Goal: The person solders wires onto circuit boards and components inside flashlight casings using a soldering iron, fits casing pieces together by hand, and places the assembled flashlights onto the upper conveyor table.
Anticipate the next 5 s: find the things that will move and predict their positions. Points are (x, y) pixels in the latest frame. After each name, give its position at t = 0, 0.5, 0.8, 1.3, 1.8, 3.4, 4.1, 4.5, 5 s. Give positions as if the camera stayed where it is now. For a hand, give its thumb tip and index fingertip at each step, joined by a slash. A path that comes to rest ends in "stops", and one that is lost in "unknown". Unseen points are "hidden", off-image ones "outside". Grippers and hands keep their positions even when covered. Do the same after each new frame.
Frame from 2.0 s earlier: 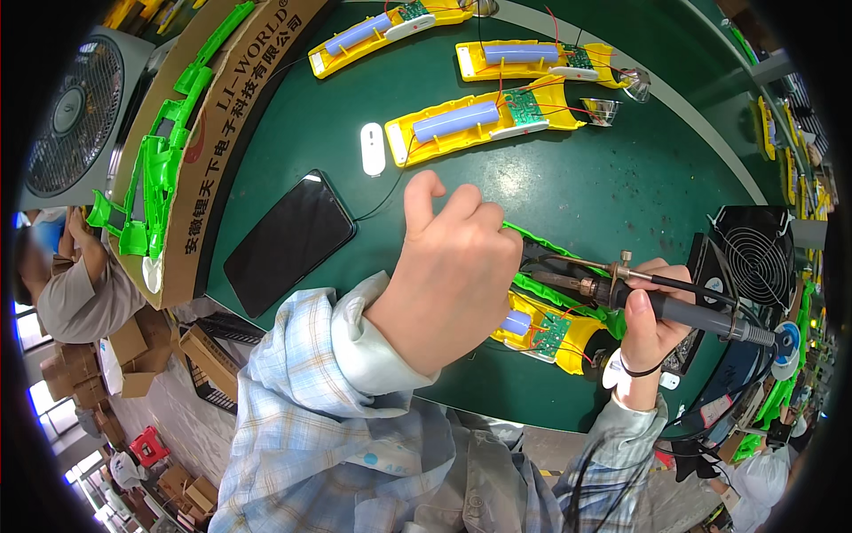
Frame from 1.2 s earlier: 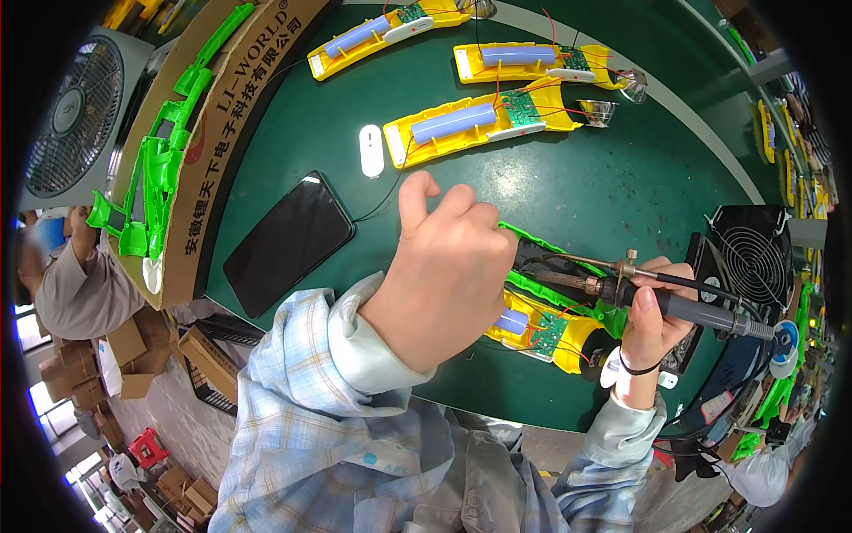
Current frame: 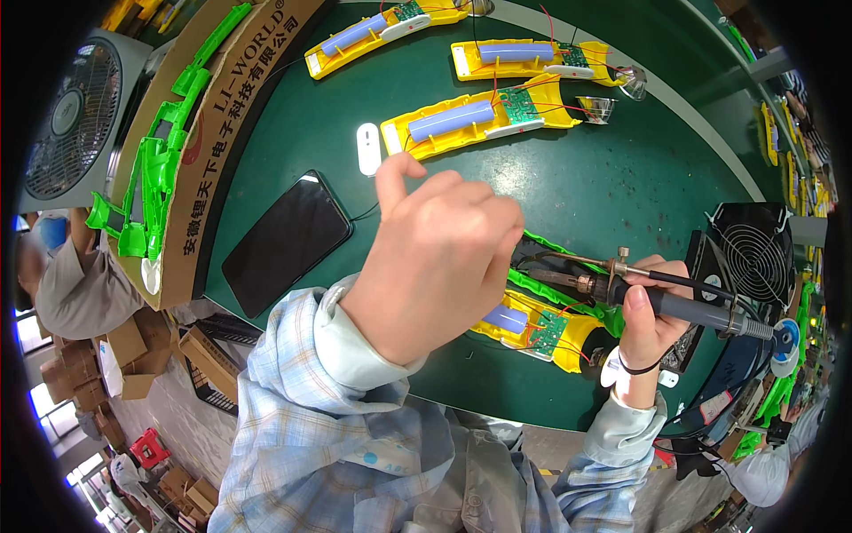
soldering iron with grey handle: (643, 297) (643, 296) (643, 295) (644, 298) hidden (650, 300) (667, 302) (674, 301) (725, 277)
left hand: (493, 235)/(499, 238) (493, 207)/(504, 204) (490, 203)/(507, 196) (482, 227)/(506, 222) (487, 229)/(502, 228) (486, 227)/(500, 226) (478, 233)/(491, 234) (484, 225)/(505, 230) (552, 250)/(557, 223)

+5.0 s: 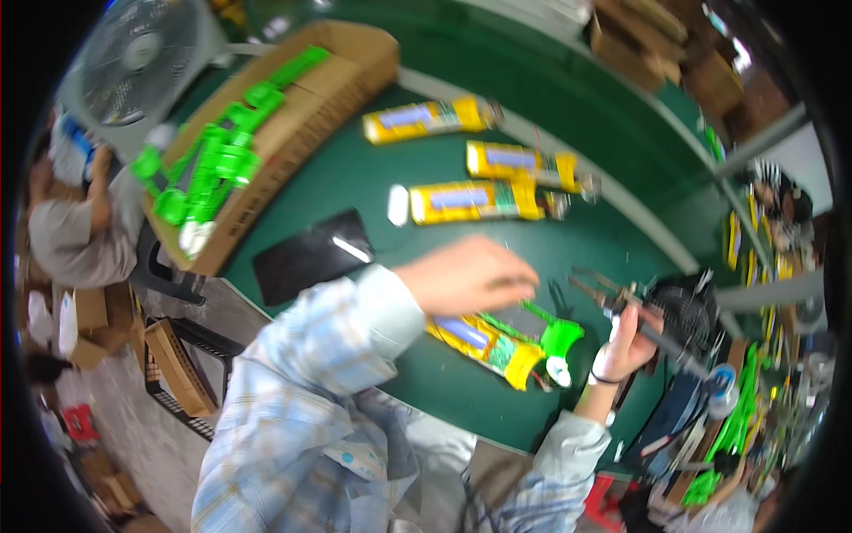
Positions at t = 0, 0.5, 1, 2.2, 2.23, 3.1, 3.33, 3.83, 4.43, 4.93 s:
soldering iron with grey handle: (648, 329) (650, 320) (645, 314) (624, 329) (625, 328) (633, 325) (634, 318) (647, 325) (640, 318) (658, 321)
green flashlight casing half: (532, 324) (544, 324) (527, 314) (646, 151) (646, 154) (650, 176) stops
yellow flashlight casing with battery and circuit board: (490, 348) (490, 348) (490, 348) (646, 159) (646, 162) (646, 188) stops
yellow flashlight casing with battery and circuit board: (479, 201) (479, 201) (479, 201) (479, 201) (479, 201) (479, 201) (479, 201) (505, 252) (525, 327) (533, 342)
left hand: (516, 295)/(522, 280) (524, 320)/(538, 300) (518, 335)/(515, 302) (626, 167)/(622, 135) (623, 169)/(619, 137) unknown
right hand: (626, 311)/(629, 310) (639, 299)/(637, 300) (634, 298)/(630, 297) (616, 311)/(613, 312) (615, 310)/(612, 312) (627, 310)/(626, 313) (623, 302)/(623, 305) (638, 310)/(635, 312) (633, 308)/(628, 304) (654, 311)/(649, 306)

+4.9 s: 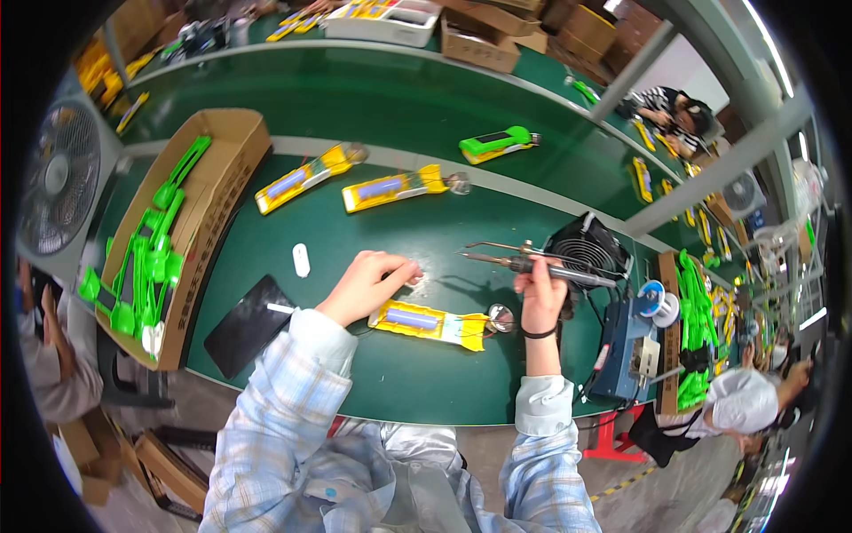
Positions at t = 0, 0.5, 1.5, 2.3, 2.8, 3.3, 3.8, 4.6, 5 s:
soldering iron with grey handle: (547, 270) (541, 288) (556, 313) (537, 320) stops
left hand: (414, 281)/(415, 279) (441, 335)/(441, 329) (439, 334)/(434, 330) (429, 336)/(427, 333) stops
right hand: (539, 264)/(534, 261) (545, 283)/(535, 277) (545, 303)/(543, 301) (534, 312)/(533, 310) (529, 315)/(530, 310) (527, 313)/(526, 311) (527, 309)/(529, 307) (536, 309)/(534, 306) (535, 308)/(533, 309)

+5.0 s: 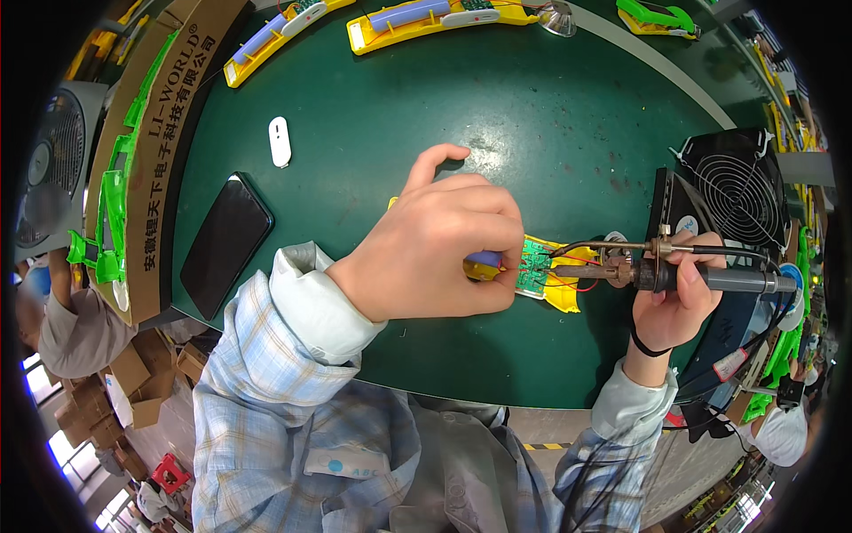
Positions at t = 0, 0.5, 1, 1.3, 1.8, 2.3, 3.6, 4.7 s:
soldering iron with grey handle: (684, 277) (687, 274) (696, 270) (702, 275) (692, 295) (683, 299) (687, 301) (678, 312)
left hand: (494, 271)/(492, 269) (511, 264)/(520, 253) (404, 281)/(431, 263) (461, 285)/(457, 273) (467, 308)/(465, 287) (480, 299)/(484, 287) (479, 281)/(483, 283) unknown
right hand: (688, 266)/(679, 263) (688, 261)/(682, 252) (692, 259)/(685, 252) (703, 264)/(693, 258) (708, 287)/(697, 276) (699, 294)/(687, 284) (699, 296)/(689, 277) (689, 309)/(683, 295)

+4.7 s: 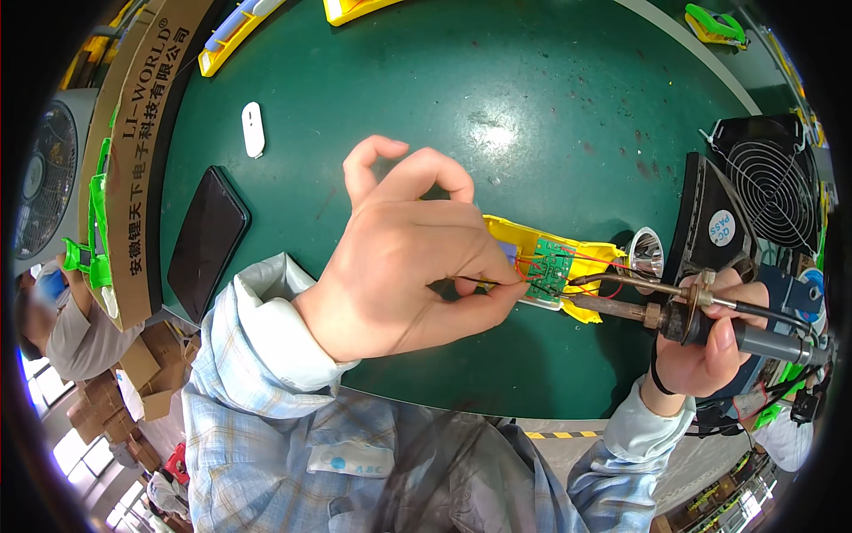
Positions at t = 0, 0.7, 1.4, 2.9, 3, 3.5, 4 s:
soldering iron with grey handle: (712, 332) (707, 348) (708, 341) (703, 342) (707, 344) (700, 340) (735, 334)
right hand: (726, 331)/(718, 309) (721, 352)/(717, 321) (725, 341)/(713, 318) (723, 348)/(713, 315) (725, 350)/(715, 316) (721, 341)/(709, 313) (751, 334)/(738, 309)

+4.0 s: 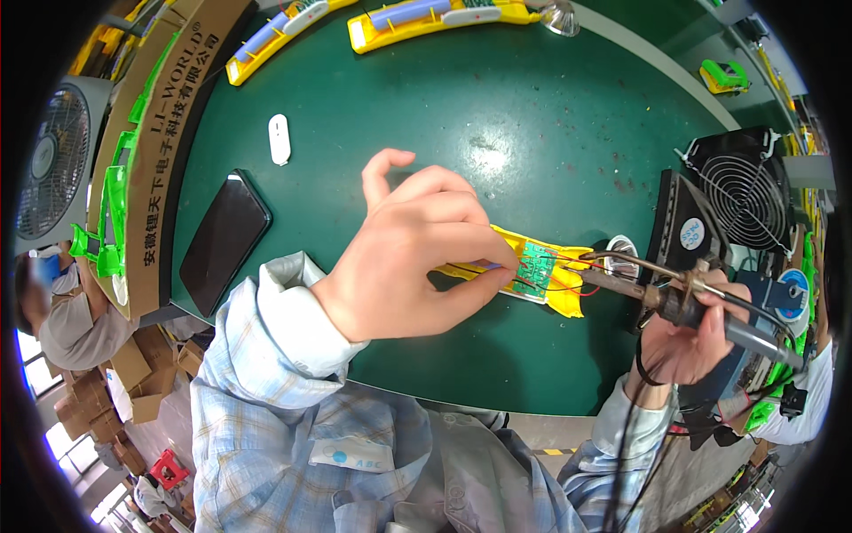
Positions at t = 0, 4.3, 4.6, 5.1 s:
soldering iron with grey handle: (703, 317) (672, 313) (675, 305) (673, 299)
right hand: (717, 315)/(705, 296) (651, 298)/(660, 293) (651, 291)/(657, 287) (648, 285)/(656, 282)

